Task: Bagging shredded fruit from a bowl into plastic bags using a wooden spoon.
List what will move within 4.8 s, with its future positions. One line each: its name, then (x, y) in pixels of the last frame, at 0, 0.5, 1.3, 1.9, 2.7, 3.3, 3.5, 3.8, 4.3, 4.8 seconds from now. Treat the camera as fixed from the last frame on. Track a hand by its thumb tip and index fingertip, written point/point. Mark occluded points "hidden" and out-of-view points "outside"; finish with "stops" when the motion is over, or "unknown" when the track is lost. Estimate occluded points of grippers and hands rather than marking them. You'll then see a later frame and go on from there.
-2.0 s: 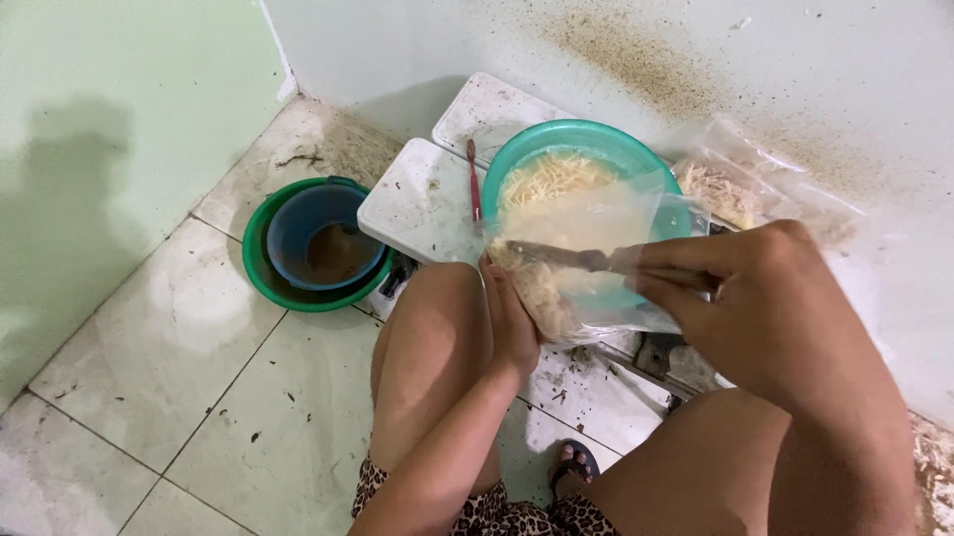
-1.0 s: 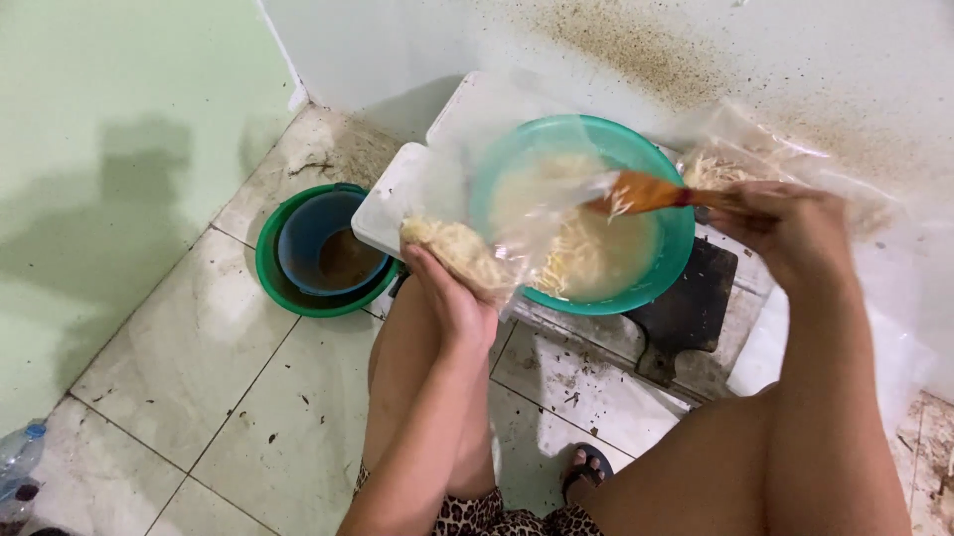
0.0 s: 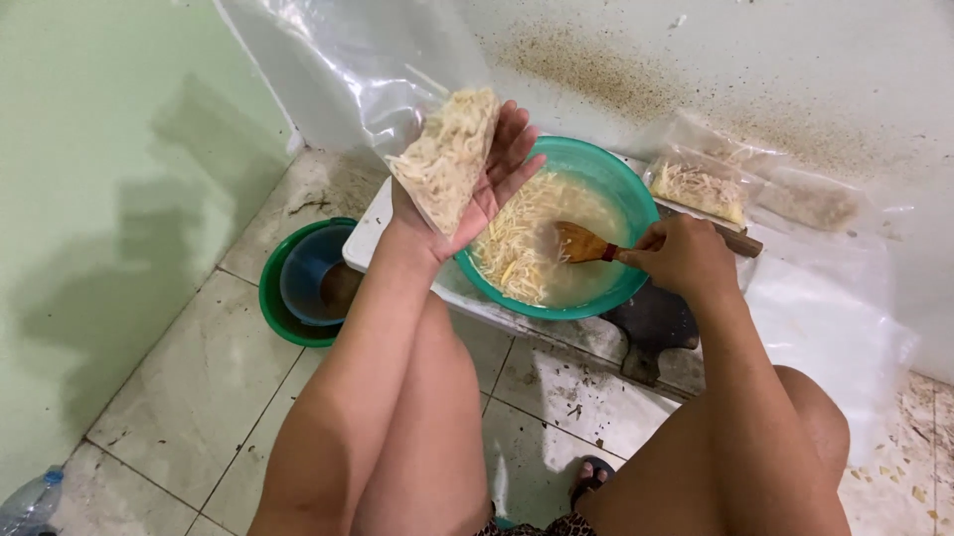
wooden spoon: (596, 249) (605, 249) (607, 243) (605, 241) (605, 239) (581, 250) (553, 261) (555, 270) (569, 267) (574, 278)
clear plastic bag of shredded fruit: (422, 122) (430, 150) (401, 175) (399, 177) (396, 180) stops
left hand: (445, 111)/(511, 102) (428, 151)/(513, 160) (376, 186)/(435, 179) (370, 184)/(427, 188) (364, 185)/(424, 192) stops
right hand: (624, 252)/(640, 250) (636, 259)/(644, 258) (647, 247)/(640, 250) (640, 246)/(642, 244) (637, 242)/(637, 242) (622, 249)/(625, 242) (598, 260)/(598, 257) (598, 266)/(596, 265) (613, 261)/(610, 258) (612, 267)/(611, 266)

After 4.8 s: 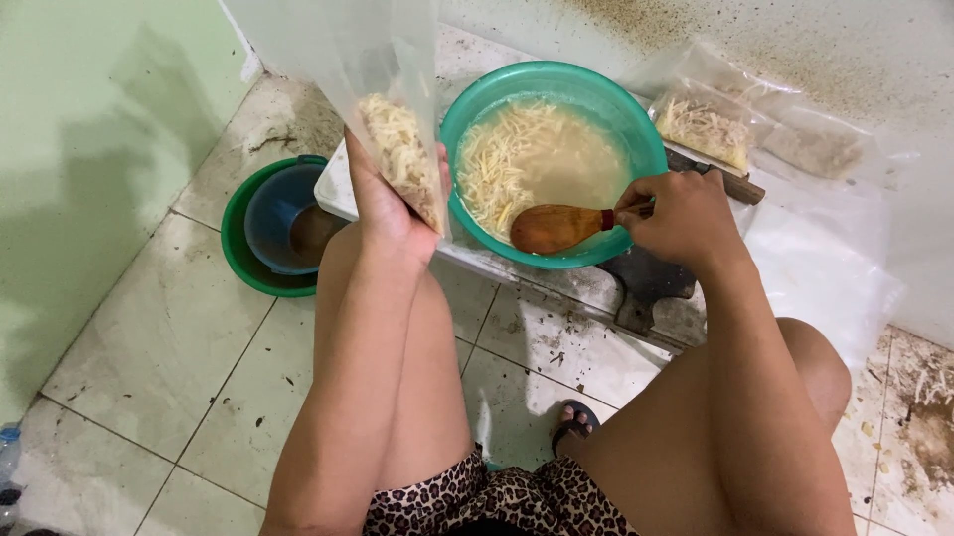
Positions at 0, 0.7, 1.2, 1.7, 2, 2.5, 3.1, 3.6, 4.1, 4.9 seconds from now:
wooden spoon: (578, 225) (589, 227) (576, 192) (529, 208) (545, 218) (545, 203) (546, 218) (526, 190) (523, 201) (536, 192)
right hand: (622, 213)/(620, 211) (640, 214)/(634, 215) (622, 192)/(618, 193) (580, 213)/(571, 223) (604, 224)/(588, 227) (596, 204)/(586, 210) (594, 221)/(587, 229) (567, 198)/(567, 196) (562, 209)/(566, 214) (574, 197)/(580, 202)

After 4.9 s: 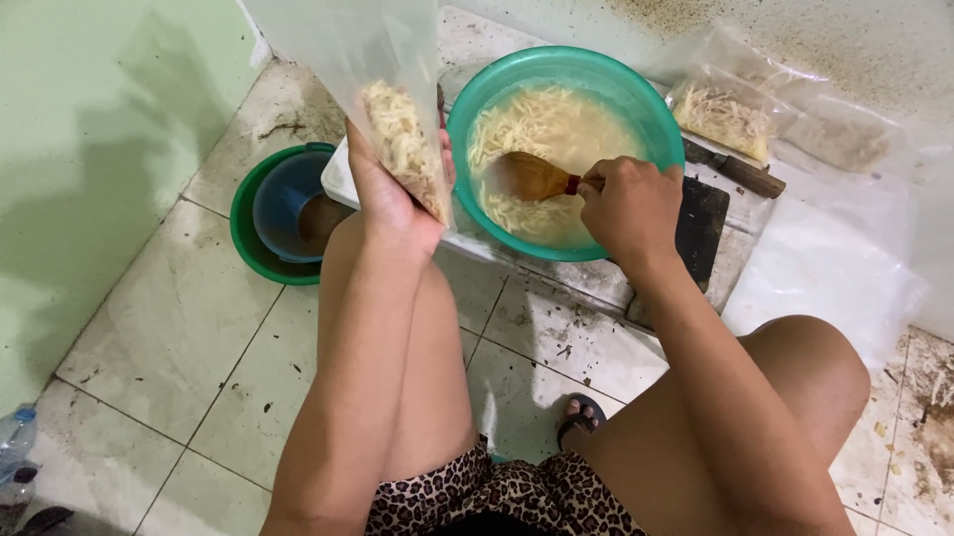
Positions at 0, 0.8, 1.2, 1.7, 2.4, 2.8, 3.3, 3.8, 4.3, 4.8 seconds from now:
wooden spoon: (547, 180) (649, 141) (641, 155) (597, 189) (599, 199) (610, 187) (605, 183) (643, 159) (600, 173) (578, 191)
clear plastic bag of shredded fruit: (385, 104) (379, 103) (426, 97) (402, 95) (395, 98) stops
left hand: (349, 107)/(424, 101) (348, 108)/(418, 98) (349, 95)/(388, 68) (348, 105)/(401, 74) (349, 111)/(403, 88) stops
right hand: (586, 186)/(592, 191) (702, 150)/(693, 160) (691, 166)/(681, 165) (644, 186)/(642, 191) (641, 199)/(634, 205) (653, 186)/(646, 189) (649, 178)/(647, 181) (694, 153)/(693, 155) (640, 172)/(641, 174) (611, 186)/(615, 188)

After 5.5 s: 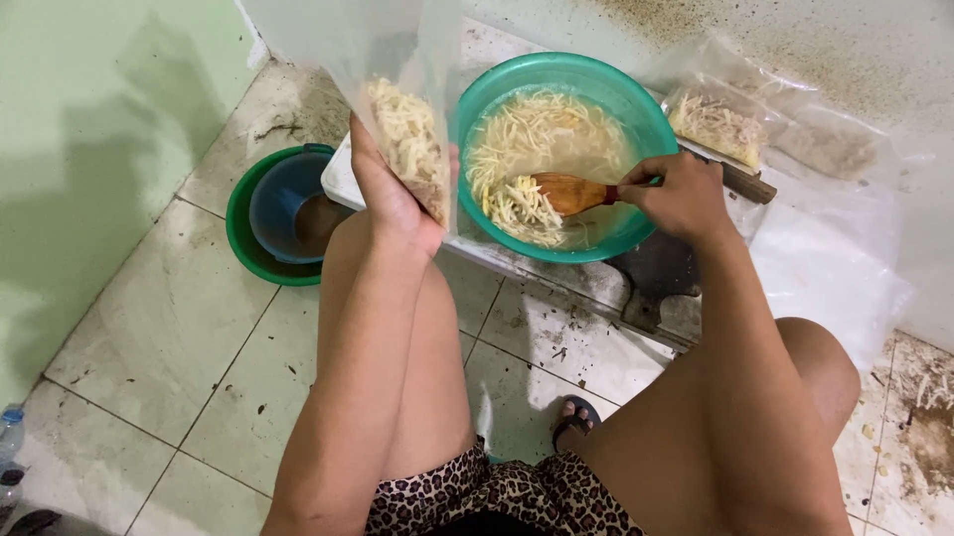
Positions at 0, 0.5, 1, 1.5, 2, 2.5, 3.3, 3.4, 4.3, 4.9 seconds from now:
wooden spoon: (589, 194) (608, 200) (581, 199) (591, 205) (589, 202) (600, 189) (590, 204) (591, 204) (620, 189) (707, 148)
clear plastic bag of shredded fruit: (394, 104) (398, 104) (400, 103) (398, 103) (401, 104) (401, 104) (401, 103) (402, 103) (511, 237) (506, 249)
left hand: (355, 114)/(413, 96) (359, 108)/(413, 91) (363, 105)/(413, 95) (360, 111)/(412, 94) (364, 111)/(416, 94) (362, 111)/(413, 94) (364, 109)/(415, 95) (366, 108)/(416, 95) (441, 221)/(422, 212) (442, 261)/(436, 253)
right hand: (623, 188)/(620, 192) (648, 189)/(643, 190) (615, 191)/(616, 190) (625, 195)/(620, 196) (622, 191)/(618, 191) (637, 186)/(630, 187) (627, 191)/(620, 196) (626, 191)/(620, 196) (666, 208)/(656, 197) (776, 178)/(749, 157)

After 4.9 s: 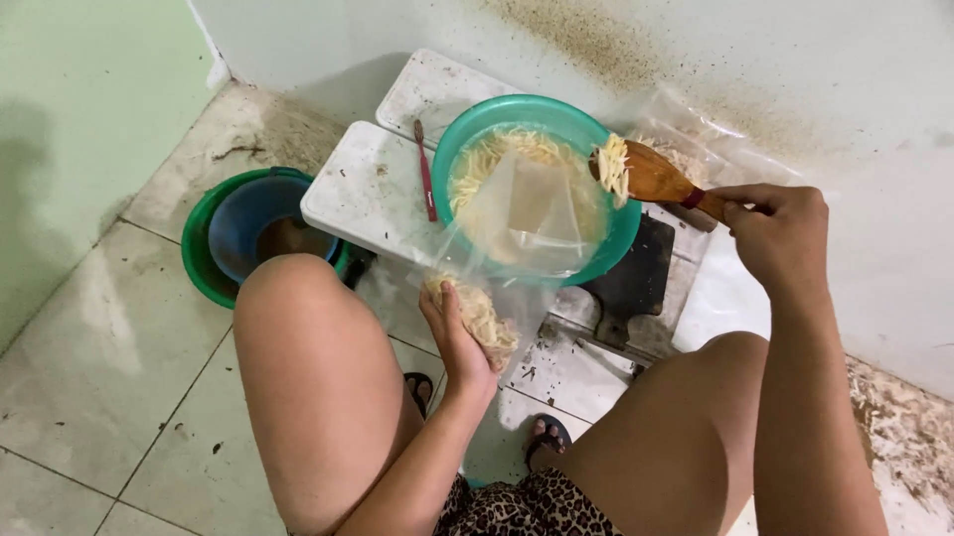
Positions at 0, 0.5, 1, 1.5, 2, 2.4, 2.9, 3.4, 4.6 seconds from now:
wooden spoon: (674, 186) (659, 207) (752, 211) (674, 256) (570, 269) (597, 266) (588, 274) (595, 281) (634, 217)
clear plastic bag of shredded fruit: (499, 275) (518, 277) (529, 283) (542, 289) (558, 300) (565, 304) (565, 303) (561, 298) (536, 221)
left hand: (442, 288)/(429, 279) (461, 279)/(435, 269) (471, 285)/(447, 274) (484, 296)/(455, 273) (487, 308)/(470, 288) (501, 308)/(480, 281) (496, 311)/(476, 287) (498, 309)/(478, 280) (482, 237)/(475, 215)
right hand: (732, 213)/(709, 194) (706, 229)/(691, 210) (825, 228)/(797, 204) (739, 254)/(720, 249) (597, 263)/(603, 249) (604, 271)/(624, 245) (603, 282)/(613, 250) (621, 283)/(633, 259) (682, 225)/(689, 214)

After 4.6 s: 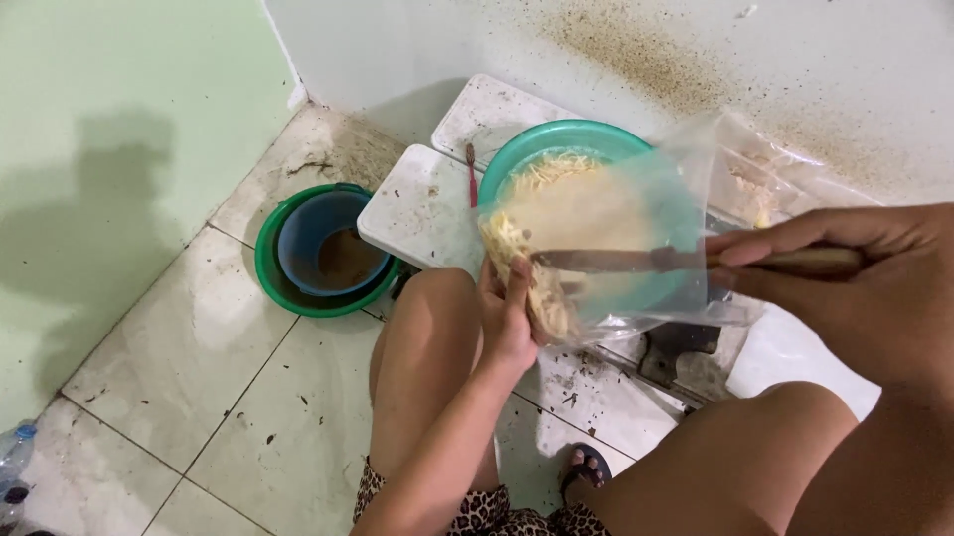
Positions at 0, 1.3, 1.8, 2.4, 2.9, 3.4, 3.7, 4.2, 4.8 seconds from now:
wooden spoon: (671, 259) (665, 202) (658, 218) (637, 232) (681, 200) (630, 207) (733, 169) (753, 198) (711, 230)
clear plastic bag of shredded fruit: (574, 250) (549, 237) (554, 241) (549, 241) (556, 240) (562, 246) (540, 236) (520, 223) (512, 141)
left hand: (517, 265)/(514, 240) (492, 241)/(490, 228) (493, 246)/(499, 227) (491, 243)/(500, 222) (495, 242)/(505, 227) (493, 249)/(506, 235) (473, 246)/(490, 229) (483, 235)/(453, 211) (502, 157)/(461, 123)
right hand: (723, 271)/(730, 260) (692, 189)/(720, 174) (676, 210)/(697, 194) (657, 226)/(675, 207) (717, 188)/(748, 173) (662, 196)/(685, 181) (835, 155)/(847, 145) (823, 206)/(839, 206) (743, 221)/(763, 218)

